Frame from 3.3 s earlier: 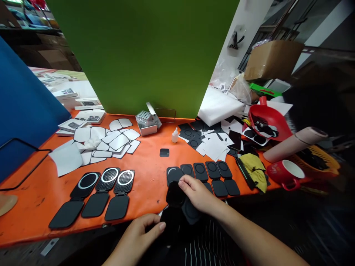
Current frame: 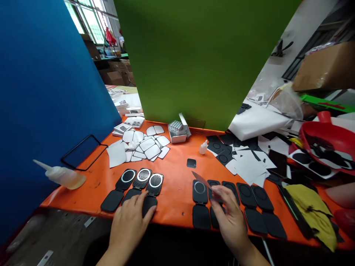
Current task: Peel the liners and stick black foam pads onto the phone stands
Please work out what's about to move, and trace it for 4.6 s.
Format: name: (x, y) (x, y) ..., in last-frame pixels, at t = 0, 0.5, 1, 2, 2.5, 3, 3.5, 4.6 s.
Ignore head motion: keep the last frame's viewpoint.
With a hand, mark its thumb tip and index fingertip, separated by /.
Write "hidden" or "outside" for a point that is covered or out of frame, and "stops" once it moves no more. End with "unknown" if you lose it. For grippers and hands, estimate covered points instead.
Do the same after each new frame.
black hinged phone stand: (152, 193) (167, 200) (168, 203) (169, 203) (169, 202) (170, 202) (166, 202) (167, 207)
black foam pad: (202, 181) (200, 179) (167, 190) (166, 189) (166, 190) (167, 189) (165, 190) hidden
left hand: (150, 206)/(147, 193) (168, 212)/(165, 201) (168, 230)/(174, 215) (167, 230)/(173, 216) (167, 229)/(173, 215) (167, 230)/(173, 216) (166, 227)/(174, 215) (175, 207)/(178, 201)
right hand: (215, 202)/(213, 190) (209, 189)/(211, 181) (172, 185)/(172, 182) (172, 186)/(171, 182) (172, 186)/(171, 183) (171, 187)/(168, 183) (167, 175)/(170, 177) (201, 234)/(194, 203)

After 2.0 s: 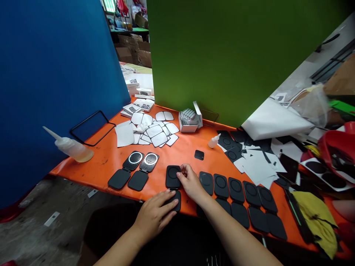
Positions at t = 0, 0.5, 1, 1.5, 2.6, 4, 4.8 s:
black hinged phone stand: (173, 188) (173, 188) (175, 188) (172, 188) (178, 194) (189, 191) hidden
black hinged phone stand: (206, 189) (206, 189) (206, 189) (206, 189) (208, 193) (214, 189) hidden
left hand: (171, 213)/(179, 201) (172, 212)/(179, 201) (171, 213)/(178, 202) (170, 210)/(179, 200) (184, 194)/(185, 189) (197, 191)/(196, 189) unknown
right hand: (180, 173)/(179, 170) (179, 173)/(179, 170) (179, 174)/(176, 170) (175, 162)/(177, 165) (204, 222)/(200, 193) (222, 189)/(218, 191) (285, 117)/(280, 118)

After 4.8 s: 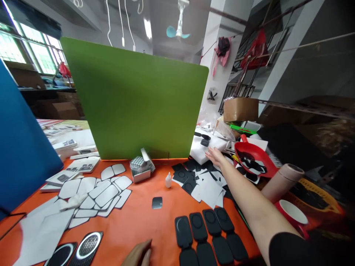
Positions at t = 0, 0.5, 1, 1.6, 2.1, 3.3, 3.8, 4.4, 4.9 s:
black hinged phone stand: (186, 247) (187, 253) (156, 264) outside outside hidden hidden hidden hidden
black hinged phone stand: (202, 242) (202, 242) (202, 242) (201, 244) (198, 231) (220, 189) (215, 144) (217, 147) (217, 147)
black hinged phone stand: (217, 236) (217, 236) (217, 236) (217, 236) (217, 236) (217, 236) (217, 236) (215, 235) outside
right hand: (206, 147)/(204, 148) (182, 240)/(179, 218) (176, 231)/(169, 240) outside/(200, 248) (205, 220)/(201, 216) (231, 194)/(230, 197) (216, 147)/(215, 147) (208, 240)/(206, 213) (198, 260)/(191, 256)

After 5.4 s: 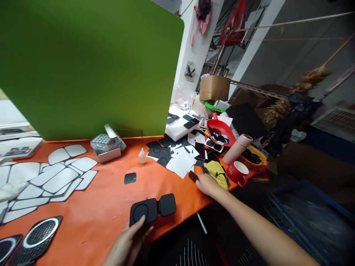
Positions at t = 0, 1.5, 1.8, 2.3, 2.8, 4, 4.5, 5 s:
black hinged phone stand: (155, 208) (143, 204) (135, 236) (138, 236) (141, 210) hidden hidden (109, 190)
black hinged phone stand: hidden (167, 202) (161, 206) (163, 205) (165, 214) (191, 182) (197, 168) (180, 183)
left hand: (147, 217)/(150, 211) (149, 216)/(146, 203) (136, 230)/(133, 228) (137, 230)/(136, 227) (144, 205)/(153, 205) unknown

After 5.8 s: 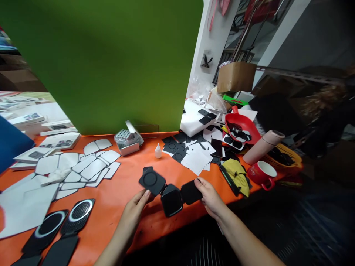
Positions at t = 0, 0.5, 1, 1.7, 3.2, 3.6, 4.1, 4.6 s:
black hinged phone stand: (36, 248) (36, 248) (36, 248) (37, 249) (148, 214) (147, 214) (144, 210) (144, 210)
black hinged phone stand: (70, 235) (70, 235) (70, 235) (62, 238) (179, 194) stops
black hinged phone stand: (186, 195) (200, 121) (207, 119) stops
black foam pad with liner: hidden hidden hidden hidden hidden hidden (183, 179) (162, 227)
right hand: (197, 180)/(195, 187) (201, 123)/(200, 124) (193, 128)/(195, 125) outside (193, 169)/(196, 169) (192, 173)/(194, 173) (197, 174)/(195, 177) (170, 224)/(165, 224)

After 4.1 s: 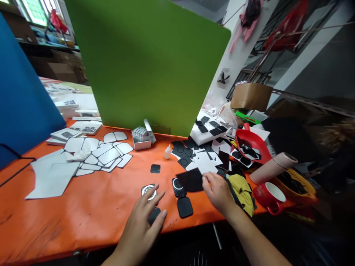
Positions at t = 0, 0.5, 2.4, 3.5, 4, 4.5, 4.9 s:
black foam pad with liner: (190, 180) (167, 219) (180, 206) hidden hidden (186, 239) (187, 229)
black foam pad: hidden hidden hidden hidden hidden (183, 216) (191, 190)
left hand: (163, 213)/(164, 194) (173, 213)/(169, 220) (174, 199)/(175, 202) (187, 163)/(188, 166) (188, 169)/(185, 172) (173, 243)/(177, 248) (181, 231)/(183, 236)
right hand: (204, 178)/(201, 181) (174, 218)/(169, 217) (219, 155)/(227, 155) (131, 227)/(132, 225) unknown

